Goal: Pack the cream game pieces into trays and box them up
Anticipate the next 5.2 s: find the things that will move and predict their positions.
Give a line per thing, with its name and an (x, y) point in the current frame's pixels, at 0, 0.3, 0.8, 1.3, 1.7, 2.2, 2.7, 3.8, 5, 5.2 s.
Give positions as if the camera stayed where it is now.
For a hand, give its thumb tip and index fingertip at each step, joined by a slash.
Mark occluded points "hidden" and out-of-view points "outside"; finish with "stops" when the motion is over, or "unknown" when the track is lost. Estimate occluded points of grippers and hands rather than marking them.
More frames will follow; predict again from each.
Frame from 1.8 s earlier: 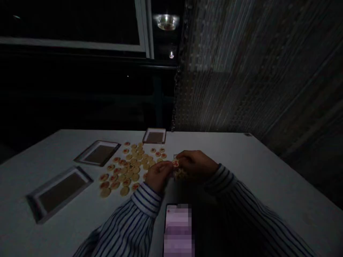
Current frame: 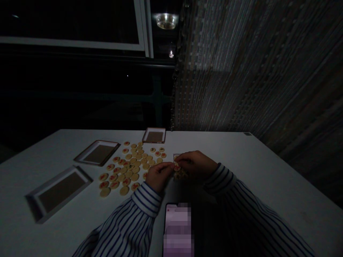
right hand: (180, 164)/(173, 162) (181, 162)/(175, 160) (182, 162)/(175, 160) (181, 163)/(176, 160) (182, 163)/(175, 161) (180, 162)/(174, 158) (177, 167)/(173, 159) (186, 171)/(184, 167) (186, 175)/(186, 174) (185, 176)/(186, 175)

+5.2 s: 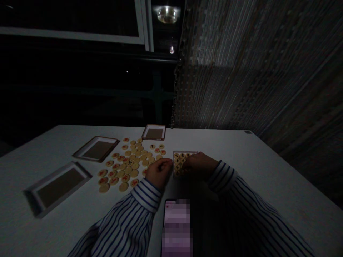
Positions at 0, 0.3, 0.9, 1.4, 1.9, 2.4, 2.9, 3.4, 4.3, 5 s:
left hand: (172, 163)/(172, 162) (172, 163)/(172, 162) (172, 163)/(172, 163) (172, 163)/(173, 163) (172, 163)/(173, 163) (169, 160)/(170, 160) (153, 149)/(153, 149) (124, 151)/(126, 152) (135, 185)/(131, 177) (136, 185)/(133, 179)
right hand: (185, 173)/(186, 172) (185, 173)/(186, 172) (186, 173)/(186, 172) (186, 173)/(184, 171) (188, 171)/(187, 167) (193, 159)/(190, 158) (196, 144)/(190, 140) (195, 141)/(190, 137) (148, 162)/(146, 160) (148, 172)/(145, 169)

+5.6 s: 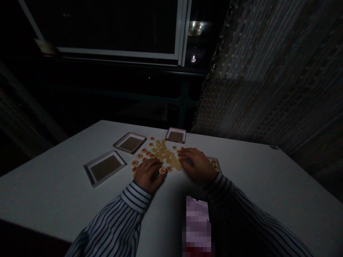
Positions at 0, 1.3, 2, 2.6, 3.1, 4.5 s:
round cream game piece with red character: (162, 171) (197, 160) (201, 169) (202, 168) hidden hidden
left hand: (162, 174)/(163, 166) (197, 164)/(197, 157) (200, 174)/(201, 166) (201, 171)/(201, 167) (200, 170)/(201, 170) (204, 174)/(202, 169)
right hand: (181, 160)/(178, 157) (209, 168)/(205, 164) (206, 171)/(203, 167) (206, 171)/(201, 168) (203, 172)/(197, 170) (204, 173)/(199, 169)

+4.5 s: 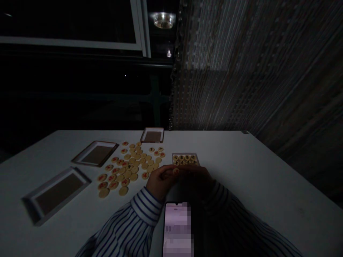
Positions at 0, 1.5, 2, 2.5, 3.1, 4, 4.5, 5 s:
round cream game piece with red character: hidden (175, 170) (176, 159) (177, 168) hidden hidden hidden hidden
left hand: (180, 174)/(178, 169) (172, 167)/(173, 168) (166, 166)/(165, 163) (165, 167)/(165, 164) (165, 168)/(166, 165) (165, 169)/(166, 166) (165, 168)/(166, 166) (158, 164)/(158, 161)
right hand: (180, 173)/(175, 169) (176, 173)/(173, 166) (178, 163)/(175, 156) (180, 170)/(178, 167) (179, 175)/(177, 173) (178, 175)/(180, 175) (179, 173)/(179, 171) (183, 158)/(182, 158)

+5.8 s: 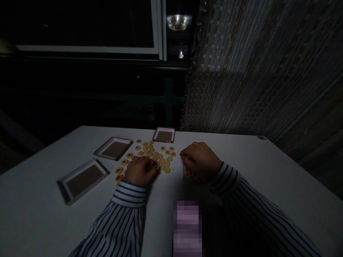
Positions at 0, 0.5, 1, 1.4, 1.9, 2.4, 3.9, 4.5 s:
round cream game piece with red character: hidden (158, 172) (158, 173) (158, 166) (168, 160) (180, 155) (184, 162) (182, 160)
left hand: (157, 166)/(155, 165) (158, 176)/(157, 172) (157, 174)/(156, 172) (159, 168)/(158, 163) (169, 164)/(168, 157) (182, 158)/(181, 151) (182, 160)/(182, 158) (182, 159)/(180, 157)
right hand: (183, 157)/(182, 157) (182, 162)/(180, 161) (182, 162)/(180, 161) (184, 160)/(183, 159) (189, 155)/(187, 154) (195, 151)/(192, 151) (189, 160)/(183, 158) (188, 160)/(182, 156)

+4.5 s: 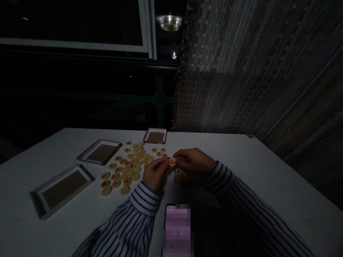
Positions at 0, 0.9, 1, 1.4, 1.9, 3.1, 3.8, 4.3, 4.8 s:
round cream game piece with red character: (173, 162) (173, 162) (173, 162) (173, 163) (172, 163) (173, 161) (172, 159) (173, 158) (179, 157)
right hand: (178, 162)/(173, 158) (179, 161)/(174, 158) (179, 161)/(174, 158) (179, 161)/(174, 160) (177, 163)/(172, 163) (173, 166)/(170, 158) (174, 165)/(170, 157) (175, 163)/(172, 156) (181, 160)/(179, 155)

